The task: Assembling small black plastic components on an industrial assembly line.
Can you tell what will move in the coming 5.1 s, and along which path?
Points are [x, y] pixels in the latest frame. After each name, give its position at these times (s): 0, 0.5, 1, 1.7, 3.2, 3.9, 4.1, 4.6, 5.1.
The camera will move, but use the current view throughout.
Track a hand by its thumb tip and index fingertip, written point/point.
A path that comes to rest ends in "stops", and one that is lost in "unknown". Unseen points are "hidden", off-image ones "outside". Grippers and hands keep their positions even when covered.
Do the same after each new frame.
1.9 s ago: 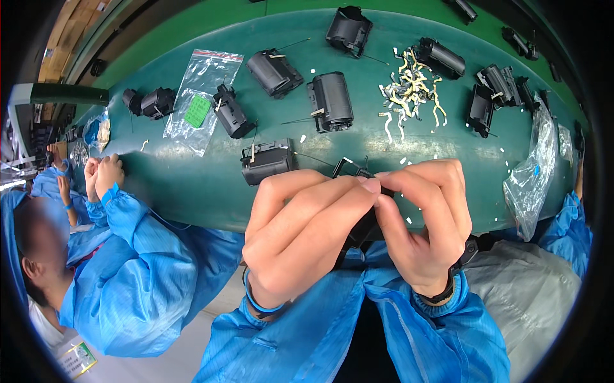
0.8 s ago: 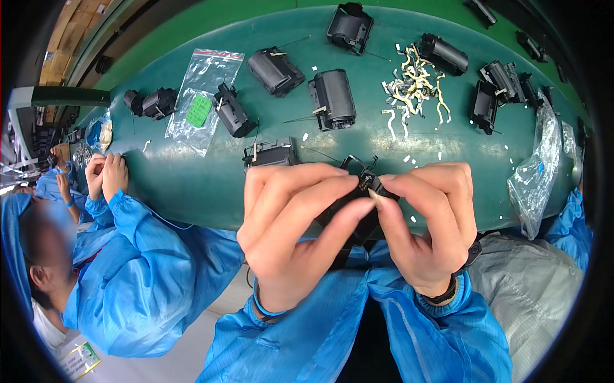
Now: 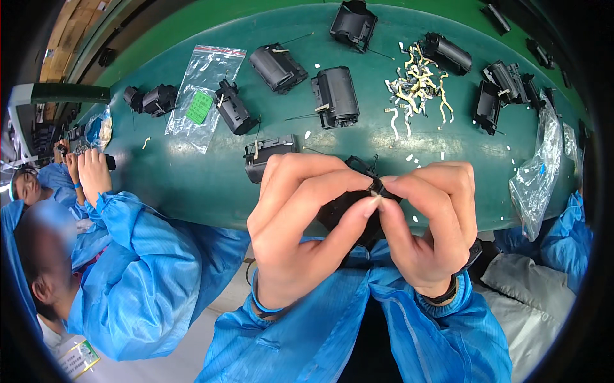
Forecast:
black plastic housing: [355, 203] [362, 206] [359, 204] [373, 230] [391, 212] [389, 192] [388, 196] [392, 204] [389, 198]
thin flex ribbon cable: [374, 168] [380, 167] [379, 165] [393, 197] [394, 195] [403, 163] [399, 168] [402, 172] [394, 174]
left hand: [354, 198]/[353, 180] [354, 201]/[350, 185] [361, 209]/[359, 183] [345, 220]/[363, 199] [366, 201]/[377, 184] [364, 197]/[369, 187] [367, 198]/[378, 177] [375, 205]/[390, 176] [371, 203]/[368, 186]
right hand: [379, 197]/[392, 179] [376, 199]/[388, 185] [377, 202]/[389, 187] [393, 228]/[394, 209] [408, 207]/[415, 185] [403, 200]/[413, 198] [399, 205]/[415, 199] [400, 207]/[417, 195] [400, 225]/[406, 210]

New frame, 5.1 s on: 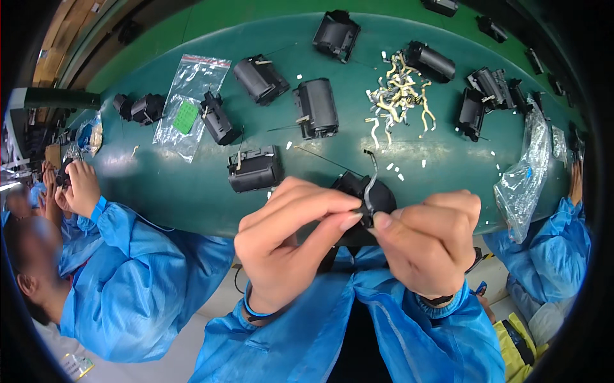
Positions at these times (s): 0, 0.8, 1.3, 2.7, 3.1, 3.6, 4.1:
black plastic housing: [363, 206] [416, 50] outside outside stops
left hand: [347, 210]/[344, 194] [337, 226]/[322, 210] [353, 238]/[354, 227] [374, 195]/[378, 171] [336, 192]/[346, 178] [344, 197]/[355, 182] [354, 195]/[362, 176]
right hand: [378, 231]/[380, 218] [437, 19]/[450, 9] outside [425, 145]/[434, 105] [427, 126]/[427, 116] [421, 139]/[427, 116] [419, 138]/[426, 128]

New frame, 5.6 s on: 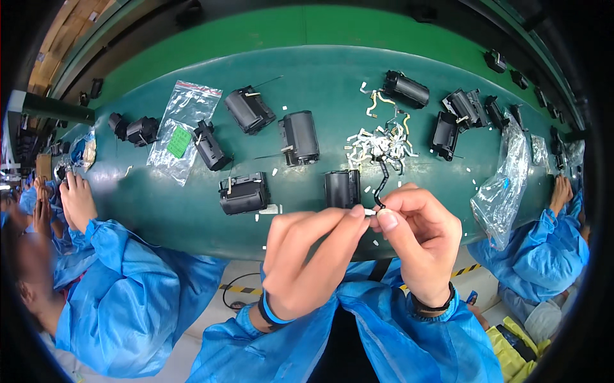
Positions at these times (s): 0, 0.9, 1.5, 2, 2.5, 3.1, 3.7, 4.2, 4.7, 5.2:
black plastic housing: [342, 189] [342, 189] [342, 189] [342, 189] [342, 189] [342, 189] [342, 189] [318, 226] [301, 220] [318, 205]
thin flex ribbon cable: [382, 184] [376, 198] [378, 193] [385, 202] [407, 199] [367, 248] [377, 228] [348, 243] [371, 242] [401, 239]
left hand: [353, 226]/[360, 212] [350, 216]/[353, 205] [345, 207]/[349, 194] [358, 216]/[358, 206] [315, 227]/[319, 217] [352, 237]/[352, 223] [324, 221]/[318, 190] [299, 213]/[290, 209] [311, 208]/[310, 196] [319, 197]/[305, 177]
right hand: [377, 220]/[377, 206] [360, 225]/[372, 203] [366, 213]/[374, 197] [369, 213]/[376, 205] [386, 217]/[386, 212] [377, 238]/[379, 218] [392, 231]/[396, 227] [361, 248]/[358, 238] [346, 260]/[343, 251] [409, 237]/[423, 231]

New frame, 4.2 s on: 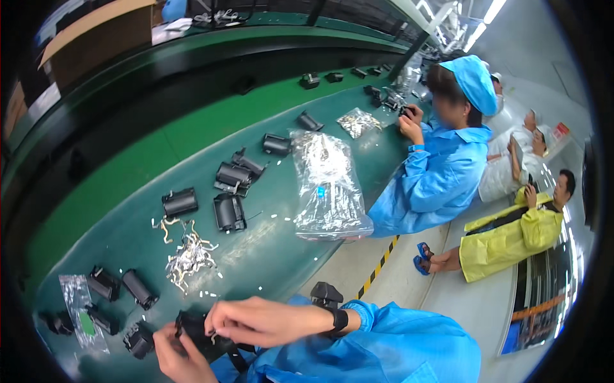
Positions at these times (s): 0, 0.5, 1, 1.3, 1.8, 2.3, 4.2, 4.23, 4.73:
black plastic housing: [197, 332] [170, 339] [160, 329] [150, 330] [159, 328] stops
thin flex ribbon cable: [213, 336] [214, 331] [215, 324] [209, 325] [196, 315] [194, 309] [195, 318] [195, 319] [201, 320]
left hand: [179, 331]/[174, 331] [172, 327]/[169, 318] [159, 322]/[149, 312] [154, 323]/[148, 324] [160, 322]/[149, 325] [165, 322]/[151, 320] [173, 326]/[152, 315] [172, 326]/[152, 315] [165, 321]/[152, 322]
right hand: [224, 334]/[218, 328] [203, 352]/[200, 346] [220, 320]/[218, 313] [212, 326]/[202, 322] [202, 316]/[193, 313] [205, 307]/[191, 307] [204, 317]/[197, 313] [204, 318]/[196, 314] [208, 320]/[204, 314]

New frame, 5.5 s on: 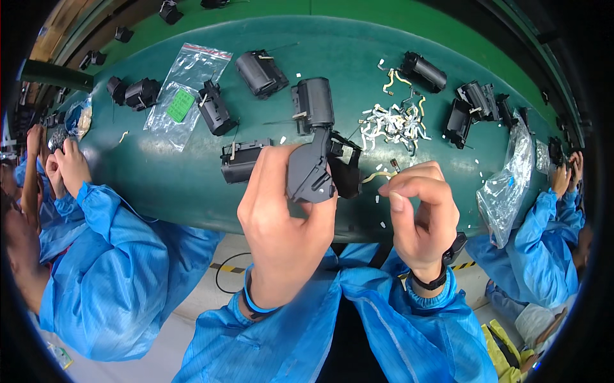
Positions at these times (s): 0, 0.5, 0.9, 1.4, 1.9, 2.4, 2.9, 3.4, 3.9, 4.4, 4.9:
black plastic housing: [322, 169] [321, 169] [325, 170] [324, 171] [287, 143] [351, 167] [350, 186] [349, 203] [352, 206] [359, 201] [359, 209]
thin flex ribbon cable: [381, 174] [380, 183] [381, 189] [372, 188] [390, 184] [410, 179] [407, 154] [386, 158] [375, 173] [382, 179] [378, 182]
left hand: [317, 176]/[307, 155] [318, 176]/[306, 157] [323, 162]/[307, 154] [323, 162]/[306, 153] [295, 142]/[276, 130] [355, 159]/[338, 146] [356, 190]/[313, 160] [347, 194]/[351, 184] [344, 191]/[350, 183] [335, 200]/[357, 178] [341, 199]/[356, 186]
right hand: [385, 194]/[398, 186] [382, 199]/[392, 176] [381, 194]/[388, 180] [375, 196]/[378, 181] [352, 176]/[358, 173] [391, 207]/[417, 183] [379, 189]/[402, 176] [376, 199]/[391, 187] [374, 204]/[385, 191] [372, 210]/[386, 195] [374, 210]/[389, 198]

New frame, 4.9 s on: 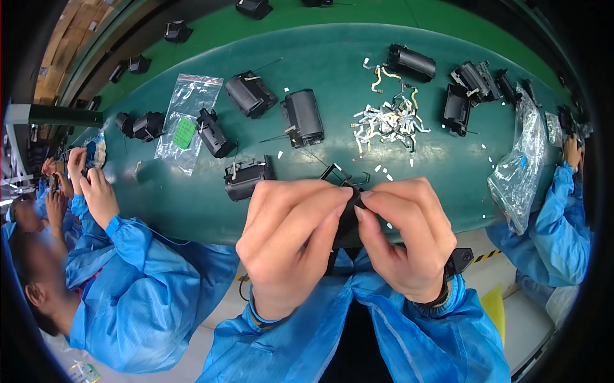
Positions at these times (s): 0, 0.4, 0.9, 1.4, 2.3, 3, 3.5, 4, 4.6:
left hand: [330, 202]/[337, 189] [327, 205]/[320, 186] [327, 205]/[332, 194] [324, 204]/[327, 186] [325, 204]/[324, 192] [321, 204]/[328, 197] [330, 207]/[327, 192] [322, 209]/[320, 193] [320, 208]/[324, 199]
right hand: [364, 209]/[371, 197] [363, 212]/[370, 200] [363, 212]/[370, 200] [362, 212]/[363, 197] [360, 212]/[364, 196] [360, 229]/[357, 199] [361, 212]/[368, 198] unknown

